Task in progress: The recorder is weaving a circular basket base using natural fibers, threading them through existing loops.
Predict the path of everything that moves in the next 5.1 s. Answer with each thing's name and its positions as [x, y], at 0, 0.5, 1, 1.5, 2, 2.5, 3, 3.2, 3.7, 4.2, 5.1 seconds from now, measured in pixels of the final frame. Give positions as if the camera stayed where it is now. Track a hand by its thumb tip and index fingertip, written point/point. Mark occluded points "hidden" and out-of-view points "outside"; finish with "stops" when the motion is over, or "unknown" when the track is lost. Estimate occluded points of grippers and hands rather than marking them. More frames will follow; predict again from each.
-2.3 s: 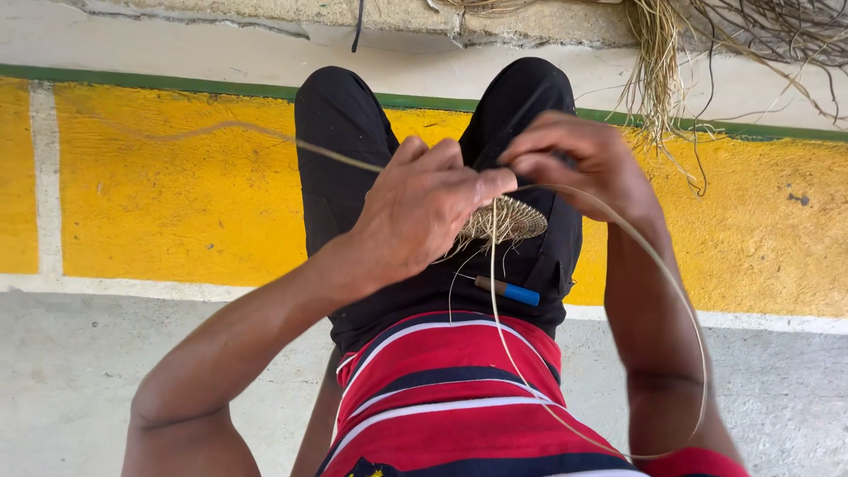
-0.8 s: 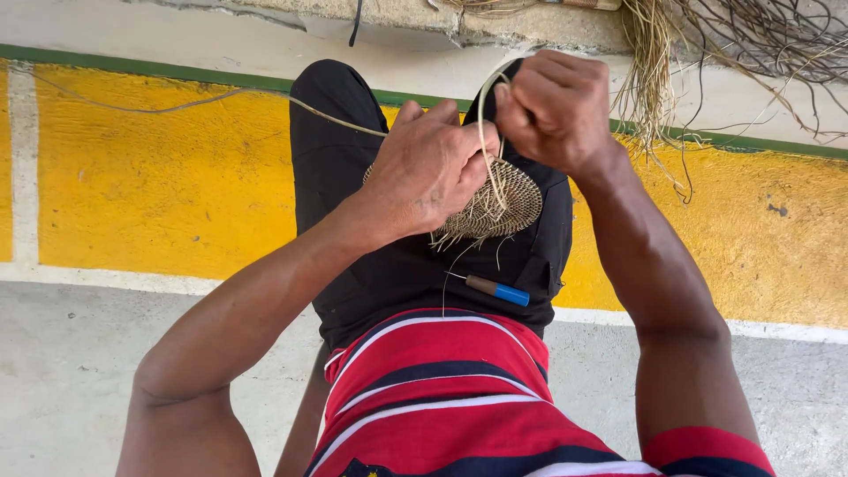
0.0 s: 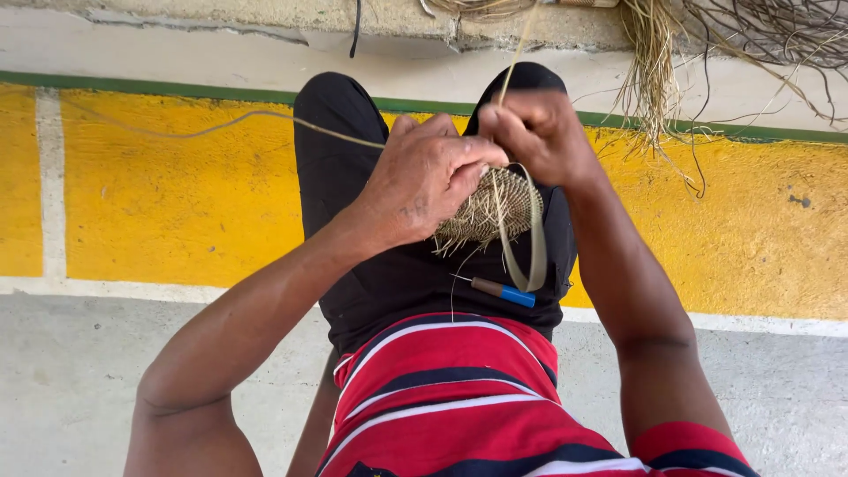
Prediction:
round woven basket base: [466, 203] [465, 200] [464, 204] [457, 199] [461, 199] [462, 202] [465, 203] [467, 206] [467, 236] [466, 214] [471, 224]
long pale weaving fiber strand: [530, 252] [521, 119] [565, 66] [590, 35] [565, 35] [579, 39] [565, 229] [557, 228] [657, 342] [613, 205] [517, 132]
left hand: [480, 172]/[500, 165] [484, 160]/[500, 154] [491, 164]/[505, 158] [475, 136]/[493, 138] [484, 145]/[499, 144] [485, 151]/[503, 149] [484, 163]/[503, 156] [487, 166]/[508, 159] [485, 238]/[521, 218] [484, 188]/[507, 172] [486, 199]/[485, 195]

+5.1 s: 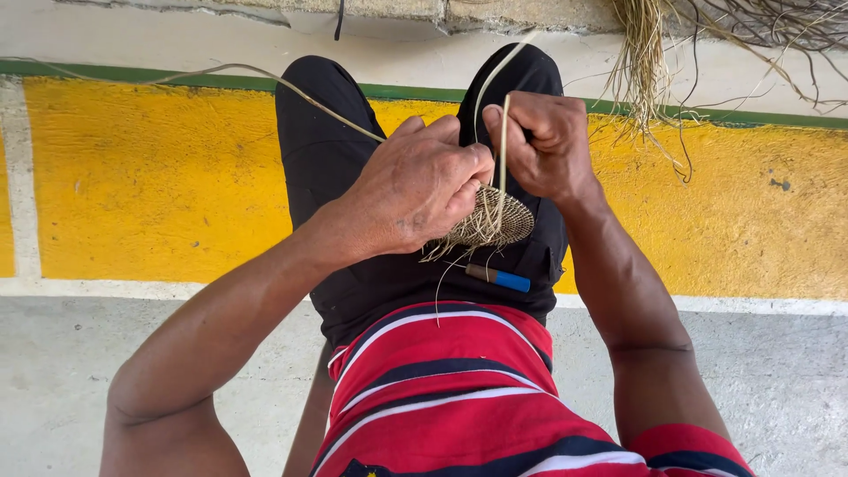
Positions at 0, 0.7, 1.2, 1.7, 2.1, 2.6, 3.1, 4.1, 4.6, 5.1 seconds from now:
round woven basket base: [458, 215] [469, 207] [462, 205] [462, 209] [453, 191] [453, 194] [454, 197] [458, 197] [459, 200] [464, 206]
long pale weaving fiber strand: [505, 119] [515, 206] [529, 115] [518, 67] [533, 57] [565, 37] [550, 230] [535, 194] [553, 237] [549, 252]
left hand: [473, 189]/[473, 184] [484, 180]/[505, 174] [486, 174]/[507, 169] [491, 170]/[510, 163] [482, 141]/[489, 143] [479, 138]/[494, 133] [476, 147]/[499, 141] [484, 157]/[498, 151] [478, 157]/[498, 148] [481, 176]/[506, 155]
right hand: [489, 109]/[518, 145] [514, 129]/[496, 133] [531, 101]/[513, 104] outside unknown

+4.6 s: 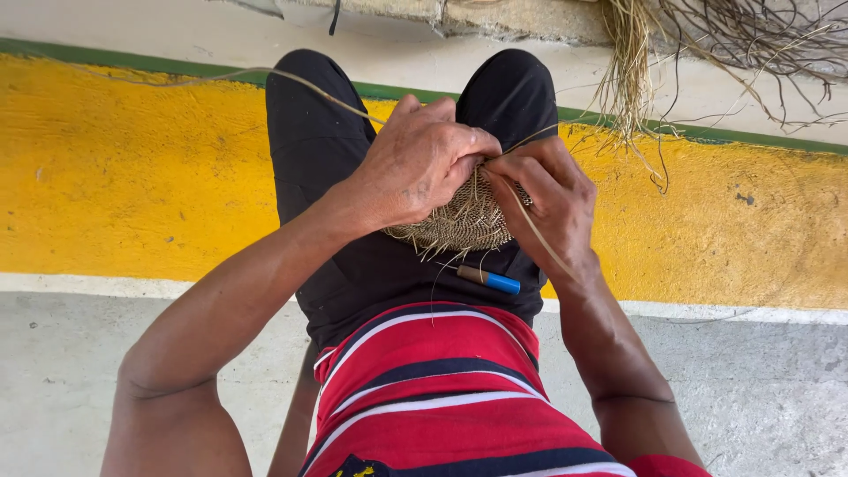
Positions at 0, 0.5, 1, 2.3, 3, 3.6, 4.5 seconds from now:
round woven basket base: [454, 203] [459, 209] [445, 248] [424, 253] [447, 226] [460, 213] [471, 214]
long pale weaving fiber strand: [546, 245] [542, 260] [610, 355] [539, 241] [563, 120] [553, 82] [517, 105]
left hand: [476, 160]/[497, 153] [479, 180]/[505, 161] [445, 262]/[481, 231] [421, 281]/[432, 261] [469, 215]/[477, 192] [476, 195]/[480, 182] [482, 180]/[505, 168]
right hand: [488, 176]/[496, 166] [492, 195]/[501, 187] [487, 251]/[474, 233] [479, 286]/[478, 268] [497, 205]/[504, 188] [511, 133]/[514, 163] [568, 35]/[541, 48]

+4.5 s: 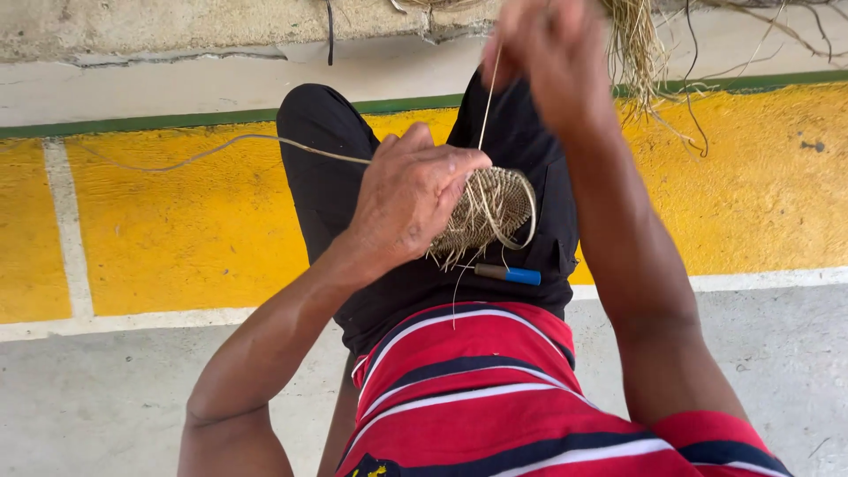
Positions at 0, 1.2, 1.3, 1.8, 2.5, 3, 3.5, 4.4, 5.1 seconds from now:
round woven basket base: [461, 212] [446, 195] [441, 193] [431, 196] [437, 197] [450, 204] [458, 208] [458, 203] [457, 209]
long pale weaving fiber strand: [490, 99] [522, 69] [505, 63] [486, 51] [523, 189] [602, 305] [519, 372] [473, 109] [487, 94]
left hand: [465, 178]/[485, 162] [446, 138]/[459, 131] [443, 141]/[458, 132] [434, 144]/[456, 132] [445, 151]/[463, 141] [454, 171]/[473, 158] [451, 174]/[480, 164] [461, 165]/[477, 155] [459, 163]/[470, 150]
right hand: [520, 23]/[501, 41] outside [586, 14]/outside [471, 149]/[478, 141] [465, 156]/[469, 148] [475, 179]/[479, 162] [487, 128]/[478, 125] [496, 68]/[479, 67] unknown

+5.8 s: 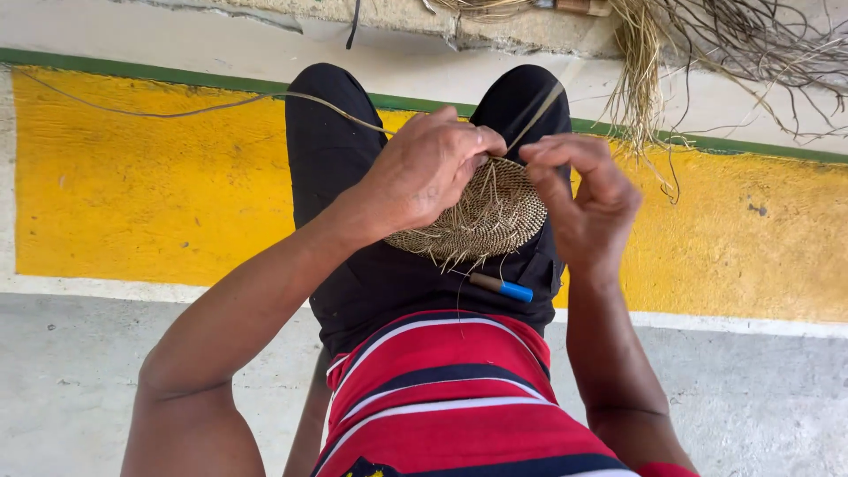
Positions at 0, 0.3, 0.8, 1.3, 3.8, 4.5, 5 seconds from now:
round woven basket base: [465, 208] [462, 208] [463, 213] [465, 216] [488, 222] [481, 217] [464, 204]
long pale weaving fiber strand: [550, 99] [551, 197] [543, 238] [551, 239] [495, 94] [470, 91] [496, 77]
left hand: [480, 160]/[499, 151] [477, 161]/[500, 148] [483, 170]/[501, 153] [485, 177]/[504, 161] [484, 179]/[505, 170] [485, 171]/[503, 160] [489, 162]/[487, 145]
right hand: [533, 165]/[545, 158] [508, 171]/[521, 166] [503, 181]/[511, 179] [502, 184]/[511, 176] outside outside unknown

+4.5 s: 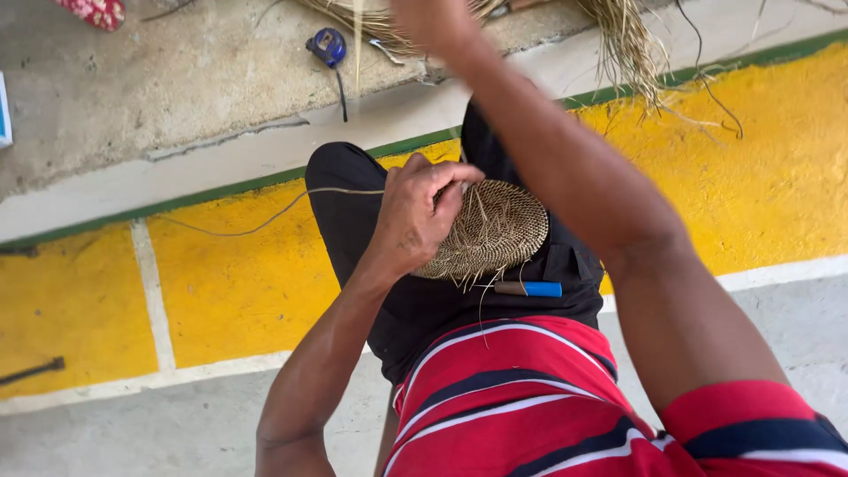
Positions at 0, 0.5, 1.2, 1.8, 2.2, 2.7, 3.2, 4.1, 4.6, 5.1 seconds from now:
round woven basket base: [472, 229] [457, 221] [455, 223] [464, 227] [473, 223] [462, 221] [449, 219] [455, 225] [453, 224] [447, 217]
long pale weaving fiber strand: [457, 119] [467, 103] [492, 64] [530, 294] [509, 281] [531, 271] [479, 178] [479, 164] [450, 121] [439, 113]
left hand: [465, 188]/[478, 175] [466, 180]/[464, 165] [469, 189]/[464, 164] [462, 189]/[475, 176] [463, 184]/[476, 173] [461, 181]/[472, 169] [454, 173]/[466, 165] [460, 174]/[472, 166] [448, 172]/[458, 162] [438, 156]/[451, 151]

